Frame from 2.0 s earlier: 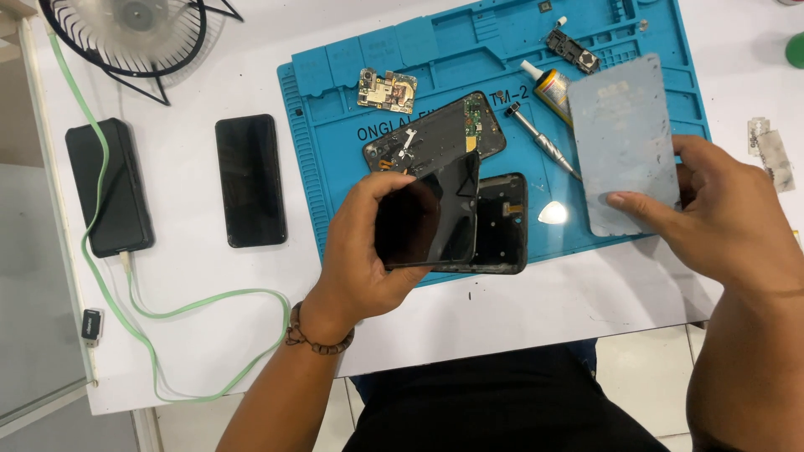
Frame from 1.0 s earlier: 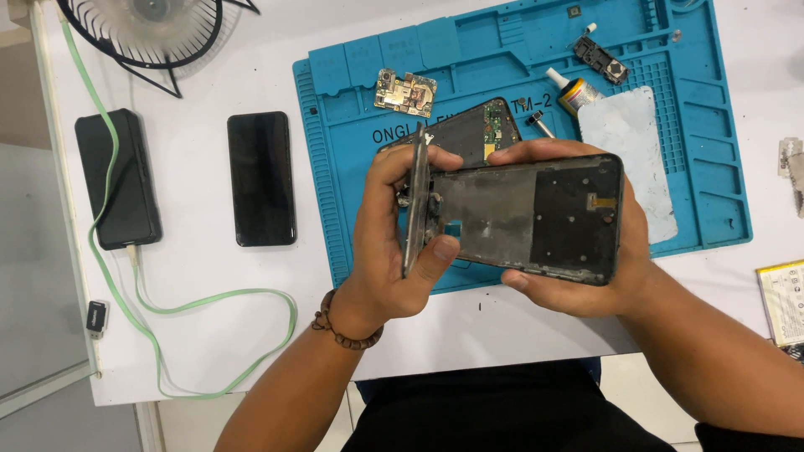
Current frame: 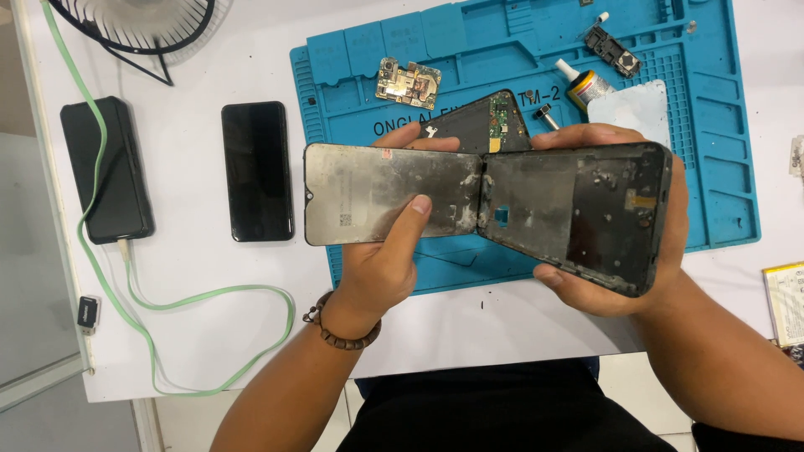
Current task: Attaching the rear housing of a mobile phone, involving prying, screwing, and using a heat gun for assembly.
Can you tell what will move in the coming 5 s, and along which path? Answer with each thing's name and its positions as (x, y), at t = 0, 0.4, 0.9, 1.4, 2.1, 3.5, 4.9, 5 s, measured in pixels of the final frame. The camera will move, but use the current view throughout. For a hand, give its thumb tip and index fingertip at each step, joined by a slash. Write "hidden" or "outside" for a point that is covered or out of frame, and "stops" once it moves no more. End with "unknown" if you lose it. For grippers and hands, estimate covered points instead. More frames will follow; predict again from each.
phone display panel with orange flex cable: (392, 193) (363, 190) (327, 187) (347, 190) (392, 199) (389, 150) stops
grey and black phone midframe: (572, 213) (395, 181) (415, 190) (430, 182) (485, 168) (571, 257) (597, 266) (600, 265)
left hand: (424, 193)/(416, 131) (416, 193)/(411, 132) (423, 219)/(424, 138) (457, 240)/(427, 150) (464, 227)/(366, 132) (457, 209)/(346, 143) (434, 199)/(384, 150) (433, 198)/(388, 151)
right hand: (544, 268)/(609, 145) (477, 271)/(542, 152) (473, 255)/(474, 220) (478, 250)/(475, 219) (481, 260)/(519, 195) (452, 265)/(510, 169) (472, 258)/(546, 176) (475, 259)/(546, 176)

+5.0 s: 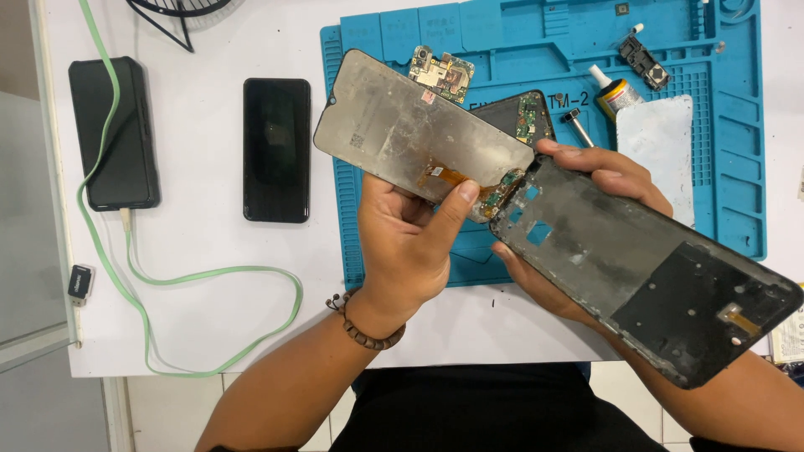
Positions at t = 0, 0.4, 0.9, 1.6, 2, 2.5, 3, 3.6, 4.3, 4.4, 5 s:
phone display panel with orange flex cable: (421, 136) (426, 138) (429, 139) (433, 137) (434, 137) (435, 134) (431, 131) (389, 109) (410, 115) (411, 116) (441, 128)
grey and black phone midframe: (643, 267) (651, 265) (656, 267) (659, 267) (662, 271) (670, 277) (673, 285) (703, 213) (709, 185) (709, 185) (724, 154)
left hand: (469, 190)/(424, 139) (468, 188)/(430, 134) (469, 187)/(437, 141) (471, 188)/(437, 135) (471, 188)/(435, 137) (473, 190)/(436, 136) (469, 192)/(429, 141) (422, 164)/(378, 104) (422, 164)/(407, 138) (422, 163)/(409, 134) (444, 176)/(432, 123)
right hand: (506, 255)/(599, 175) (516, 258)/(598, 176) (523, 260)/(605, 178) (523, 257)/(601, 177) (524, 260)/(603, 178) (528, 267)/(608, 183) (527, 270)/(605, 188) (583, 243)/(672, 125) (595, 228)/(696, 92) (593, 228)/(693, 94) (632, 225)/(741, 70)

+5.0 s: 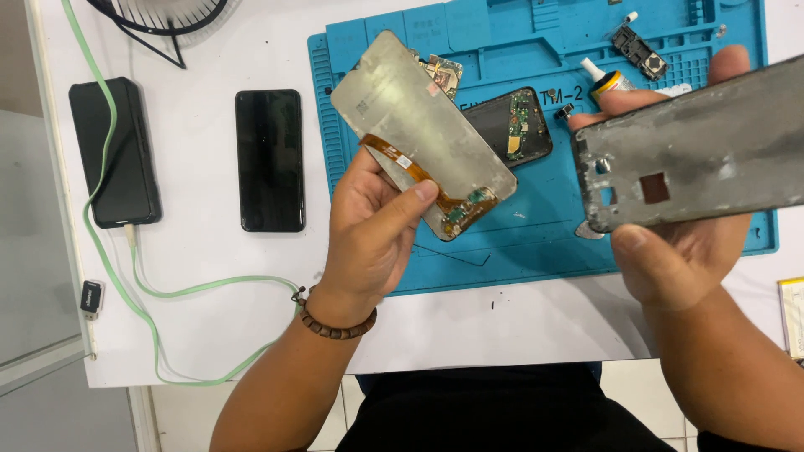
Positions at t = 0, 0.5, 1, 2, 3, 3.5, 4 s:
phone display panel with orange flex cable: (423, 136) (532, 234) (523, 241) (514, 251) stops
grey and black phone midframe: (716, 151) (724, 63) (595, 94) (448, 207) (454, 223) (428, 222) (438, 225)
green rotary tool with metal tip: hidden outside outside outside outside (624, 154) (593, 164)
left hand: (429, 183)/(417, 130) (506, 260)/(506, 228) (507, 239)/(497, 215) (450, 221)/(435, 158) (470, 270)/(422, 152) (474, 275)/(389, 194) (491, 272)/(411, 203)
right hand: (623, 227)/(732, 61) (768, 163)/(662, 62) (757, 141)/(644, 159) (590, 159)/(507, 218) outside (545, 188)/(561, 161) (533, 183)/(545, 169)

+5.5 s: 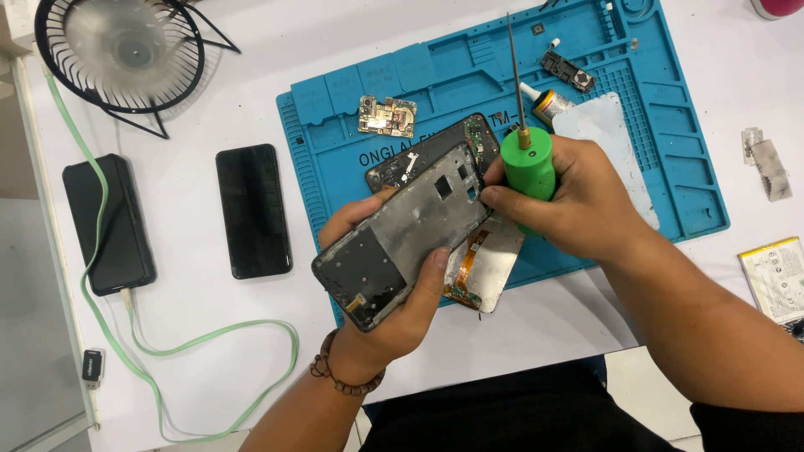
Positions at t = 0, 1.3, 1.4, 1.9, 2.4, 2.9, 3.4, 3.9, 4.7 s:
grey and black phone midframe: (402, 235) (394, 228) (392, 230) (390, 237) (395, 233) (389, 224) (386, 226) (328, 217) (413, 251)
green rotary tool with metal tip: (529, 169) (535, 176) (536, 175) (531, 174) (536, 179) (534, 188) (531, 194) (580, 169) (702, 359)
left hand: (435, 253)/(378, 202) (399, 240)/(360, 197) (400, 244)/(360, 200) (404, 250)/(356, 208) (407, 245)/(368, 202) (392, 236)/(357, 189) (391, 235)/(356, 187) (340, 230)/(293, 184) (436, 265)/(387, 221)
right hand: (485, 196)/(493, 186) (492, 197)/(495, 192) (493, 198)/(495, 189) (489, 211)/(492, 192) (497, 211)/(500, 205) (496, 218)/(505, 214) (497, 226)/(504, 224) (533, 197)/(538, 195) (659, 369)/(659, 362)

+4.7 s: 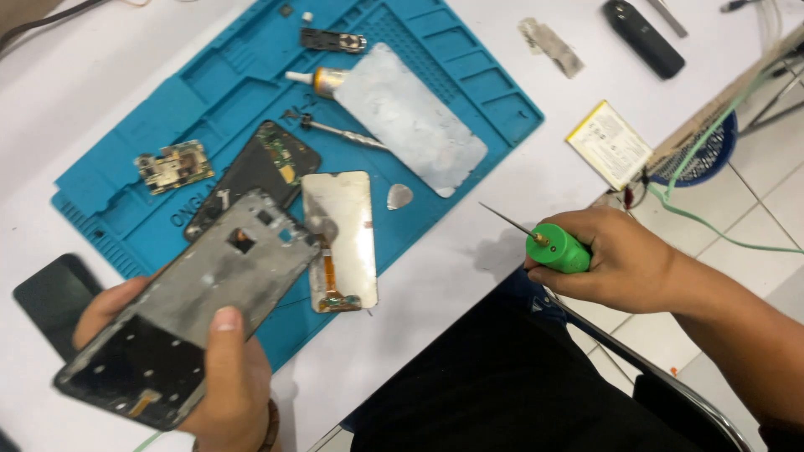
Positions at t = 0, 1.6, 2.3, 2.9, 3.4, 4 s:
grey and black phone midframe: (188, 310) (503, 300) (491, 320) (492, 336) (434, 330) (439, 333)
green rotary tool with metal tip: (558, 249) (763, 191) (631, 294) (583, 257) (628, 246) (664, 261)
left hand: (222, 311)/(137, 295) (521, 309)/(476, 268) (510, 327)/(464, 293) (521, 355)/(490, 326) (442, 337)/(391, 314) (450, 344)/(402, 314)
right hand: (533, 276)/(532, 269) (764, 157)/(771, 160) (601, 291)/(608, 285) (544, 266)/(555, 267) (582, 266)/(591, 270) (636, 257)/(641, 258)

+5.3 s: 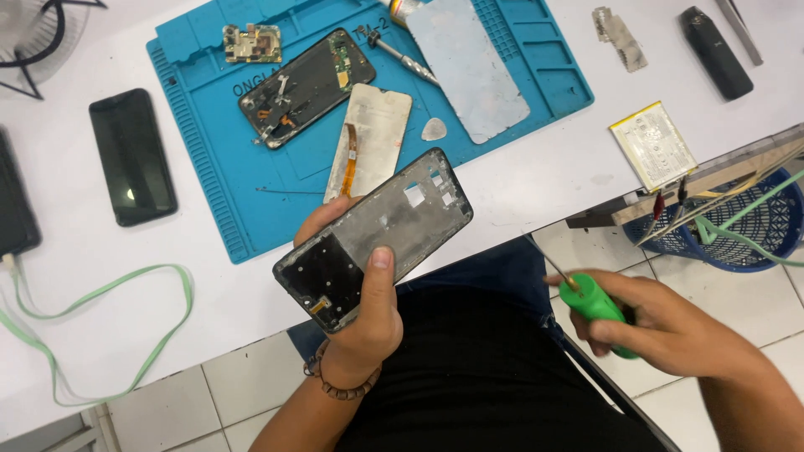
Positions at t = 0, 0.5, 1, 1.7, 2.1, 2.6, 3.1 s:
grey and black phone midframe: (373, 239) (335, 271) (341, 269) stops
green rotary tool with metal tip: (597, 311) (519, 285) (528, 279) (527, 272) (523, 270) (516, 267) (513, 257)
left hand: (380, 252)/(340, 207) (349, 286)/(301, 252) (354, 281)/(310, 250) (347, 277)/(310, 240) stops
right hand: (588, 327)/(552, 286) (516, 307)/(498, 253) (524, 299)/(512, 254) (522, 295)/(511, 247) (517, 294)/(507, 244) (512, 292)/(500, 242) (509, 278)/(499, 231)

